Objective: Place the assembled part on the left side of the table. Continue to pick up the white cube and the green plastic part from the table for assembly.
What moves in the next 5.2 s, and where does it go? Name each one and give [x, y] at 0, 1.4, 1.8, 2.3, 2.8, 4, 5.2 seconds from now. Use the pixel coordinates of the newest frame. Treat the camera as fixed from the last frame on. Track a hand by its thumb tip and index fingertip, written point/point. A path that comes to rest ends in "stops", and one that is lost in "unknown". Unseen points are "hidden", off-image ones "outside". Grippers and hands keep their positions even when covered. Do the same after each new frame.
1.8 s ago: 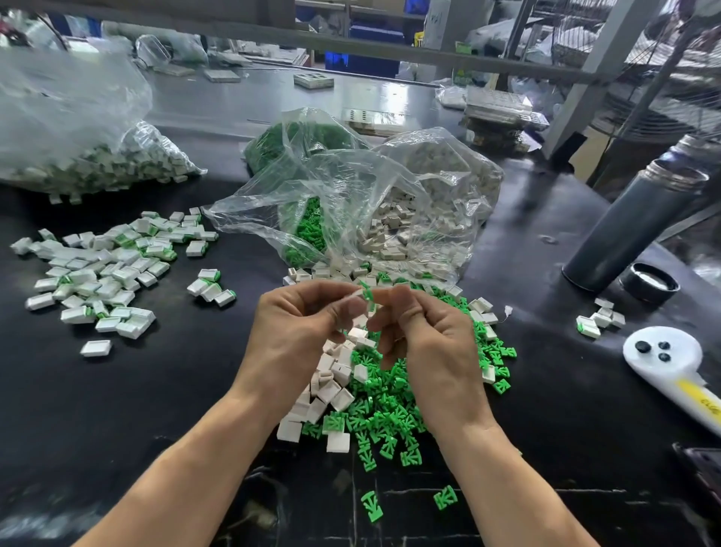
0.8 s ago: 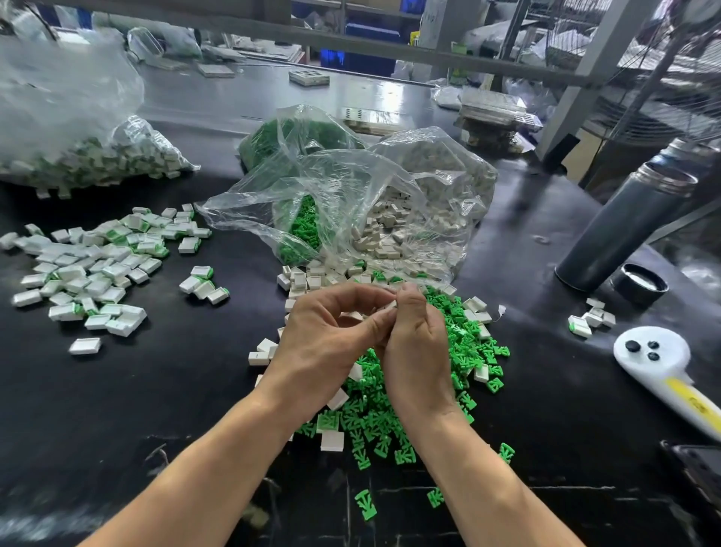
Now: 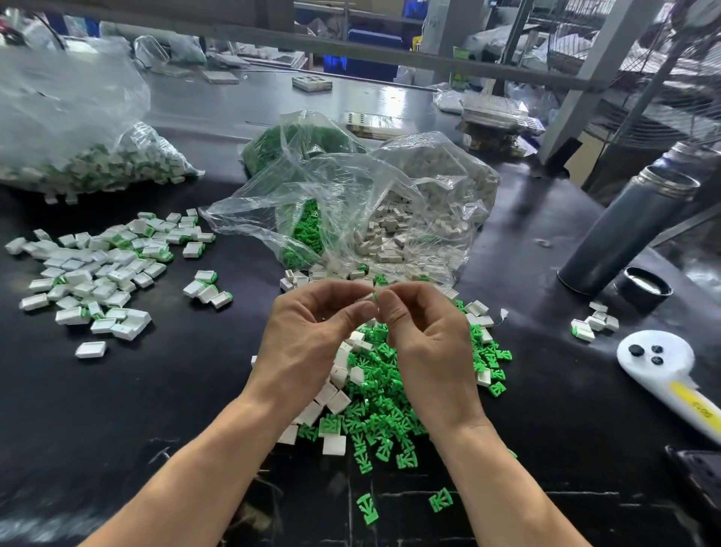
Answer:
white plastic cube: [371, 298] [223, 291] stops
white plastic cube: hidden hidden hidden [333, 289] [364, 301] [369, 306] [360, 326]
left hand: [375, 306]/[373, 294] [312, 319]/[294, 329] [307, 313]/[293, 313] [330, 298]/[329, 280] [361, 309]/[368, 289] [372, 320]/[374, 302] [353, 334]/[365, 324]
right hand: [382, 291]/[375, 303] [393, 334]/[395, 330] [371, 344]/[379, 338] [383, 311]/[385, 300] [387, 299]/[387, 294] [384, 301]/[385, 300] [375, 331]/[368, 331]

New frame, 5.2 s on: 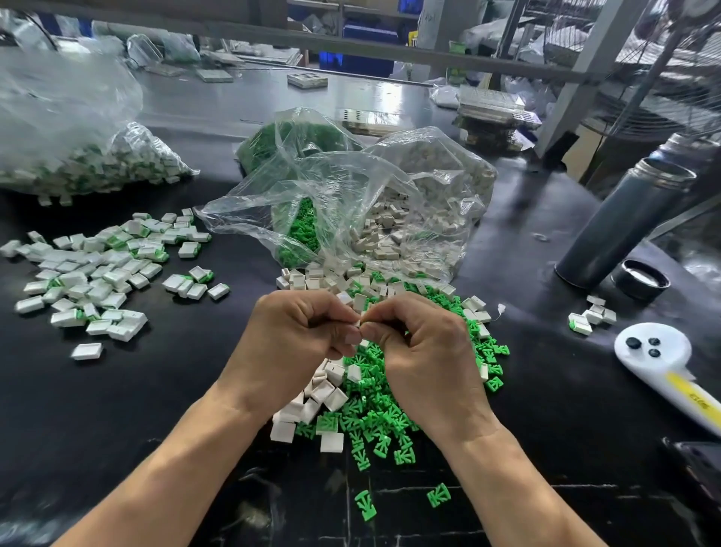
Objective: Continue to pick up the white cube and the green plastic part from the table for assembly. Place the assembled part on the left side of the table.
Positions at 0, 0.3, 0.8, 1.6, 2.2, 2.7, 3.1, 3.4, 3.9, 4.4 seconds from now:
white plastic cube: [356, 324] [351, 302] [368, 302] [378, 314] [387, 303] [384, 300] [367, 291] [321, 288] [259, 285] [211, 283]
left hand: [349, 332]/[361, 321] [355, 313]/[359, 300] [370, 306]/[382, 294] [392, 323]/[383, 310] [391, 313]/[390, 312] [392, 310]/[391, 310] [375, 299]/[366, 295] [269, 295]/[265, 292] [242, 276]/[239, 268] [364, 343]/[374, 336]
right hand: [371, 328]/[364, 328] [373, 302]/[363, 299] [384, 287]/[350, 311] [395, 283]/[352, 329] [394, 286]/[340, 306] [394, 286]/[341, 311] [408, 277]/[379, 314] [399, 301]/[402, 310] [387, 319]/[389, 318] [360, 347]/[367, 338]

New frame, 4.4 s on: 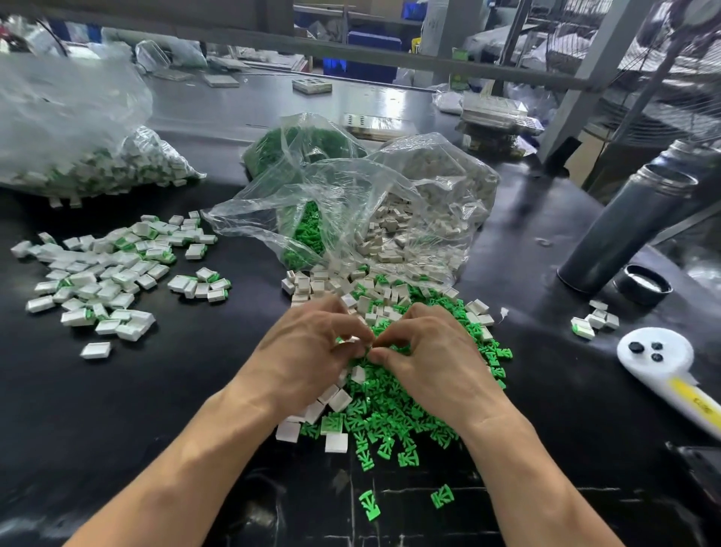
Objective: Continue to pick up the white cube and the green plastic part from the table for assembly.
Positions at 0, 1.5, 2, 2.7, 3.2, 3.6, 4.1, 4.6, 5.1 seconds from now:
white plastic cube: [354, 341] [367, 307] [372, 311] [366, 314] [364, 317] [360, 316] [360, 315] [381, 313] [387, 311]
green plastic clip: hidden [377, 302] [377, 305] [371, 309] [370, 312] [364, 316] [376, 315] [389, 315] hidden
left hand: [368, 345]/[378, 337] [367, 316]/[368, 302] [370, 320]/[371, 308] [364, 320]/[363, 305] [364, 320]/[366, 310] [351, 324]/[366, 315] [347, 323]/[364, 313] [384, 322]/[386, 315] [392, 321]/[394, 316]
right hand: [365, 349]/[371, 339] [383, 302]/[382, 303] [380, 302]/[386, 301] [374, 310]/[376, 312] [372, 318]/[375, 323] [368, 319]/[368, 321] [367, 320]/[364, 323] [394, 280]/[344, 311] [401, 289]/[353, 302]

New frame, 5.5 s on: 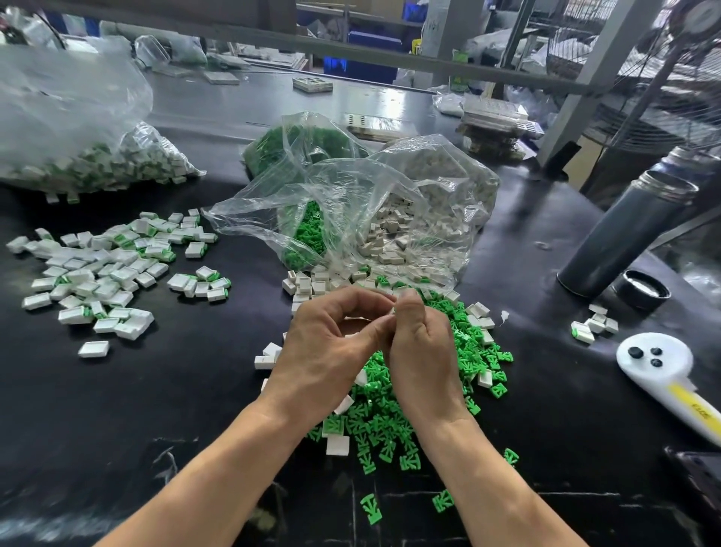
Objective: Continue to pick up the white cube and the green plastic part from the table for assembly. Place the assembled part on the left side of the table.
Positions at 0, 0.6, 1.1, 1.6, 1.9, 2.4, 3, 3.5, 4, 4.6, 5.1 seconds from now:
white plastic cube: [391, 311] hidden hidden [232, 295] stops
white plastic cube: hidden hidden hidden hidden [312, 304] [365, 301] [364, 304] [359, 306] [366, 311] [363, 304] [390, 315]
green plastic clip: hidden hidden hidden hidden [367, 330] [380, 298] [372, 299] [369, 306] [368, 308] [370, 304] [395, 315]
left hand: [395, 320]/[398, 315] [302, 302]/[302, 295] [293, 296]/[291, 291] [314, 310]/[311, 307] [315, 305]/[314, 290] [362, 309]/[359, 291] [364, 316]/[369, 294] [362, 320]/[369, 298] [360, 320]/[370, 300] [359, 313]/[366, 295] [394, 322]/[393, 317]
right hand: [408, 286]/[357, 300] [416, 284]/[410, 314] [396, 308]/[398, 318] [363, 333]/[370, 317] [371, 329]/[374, 322] [383, 304]/[388, 300] [376, 302]/[379, 298] [373, 313]/[375, 305] [373, 312]/[373, 310] [382, 299]/[368, 302] [402, 287]/[354, 312]

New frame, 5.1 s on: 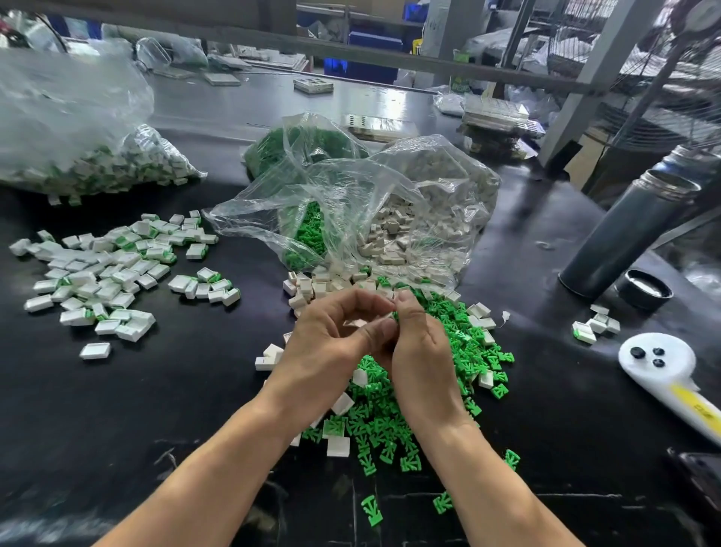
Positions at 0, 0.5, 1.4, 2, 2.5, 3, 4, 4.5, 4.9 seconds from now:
white plastic cube: [390, 316] [392, 312] [377, 306] [221, 274] stops
green plastic clip: [395, 316] [389, 309] [378, 296] hidden hidden hidden hidden hidden hidden
left hand: [394, 323]/[393, 318] [398, 320]/[398, 316] [373, 321]/[374, 305] [231, 291]/[220, 282] [325, 316]/[312, 310] [321, 301]/[319, 299] [369, 322]/[369, 311] [359, 323]/[367, 310] [351, 332]/[368, 316]
right hand: [402, 287]/[354, 313] [412, 292]/[356, 307] [385, 295]/[382, 311] [400, 300]/[400, 314] [384, 331]/[385, 326] [378, 338]/[380, 328] [373, 315]/[375, 306] [373, 315]/[374, 312] [369, 320]/[371, 322]

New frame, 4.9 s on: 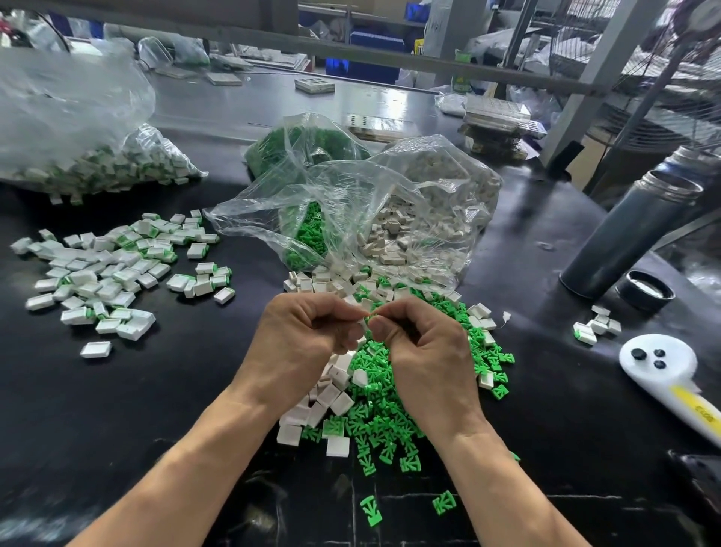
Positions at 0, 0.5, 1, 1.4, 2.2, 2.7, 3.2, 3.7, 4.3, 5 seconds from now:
white plastic cube: [363, 321] [360, 320] [362, 321] [379, 319] [385, 316] [384, 313] [369, 305] [220, 281] [217, 292] [217, 292]
green plastic clip: [367, 320] [374, 320] [380, 319] [386, 318] hidden hidden hidden [229, 278] hidden hidden
left hand: [351, 332]/[368, 316] [348, 331]/[364, 315] [355, 327]/[366, 316] [383, 321]/[384, 315] [391, 323]/[394, 321] [388, 320]/[392, 315] [371, 315]/[367, 302] [231, 284]/[223, 270] [304, 302]/[299, 295] [317, 300]/[311, 276]
right hand: [369, 321]/[371, 322] [365, 324]/[364, 326] [368, 322]/[363, 327] [404, 281]/[360, 333] [401, 295]/[351, 307] [400, 282]/[350, 308] [374, 303]/[374, 307] [412, 295]/[412, 313] [385, 330]/[390, 325] [381, 326]/[386, 318]

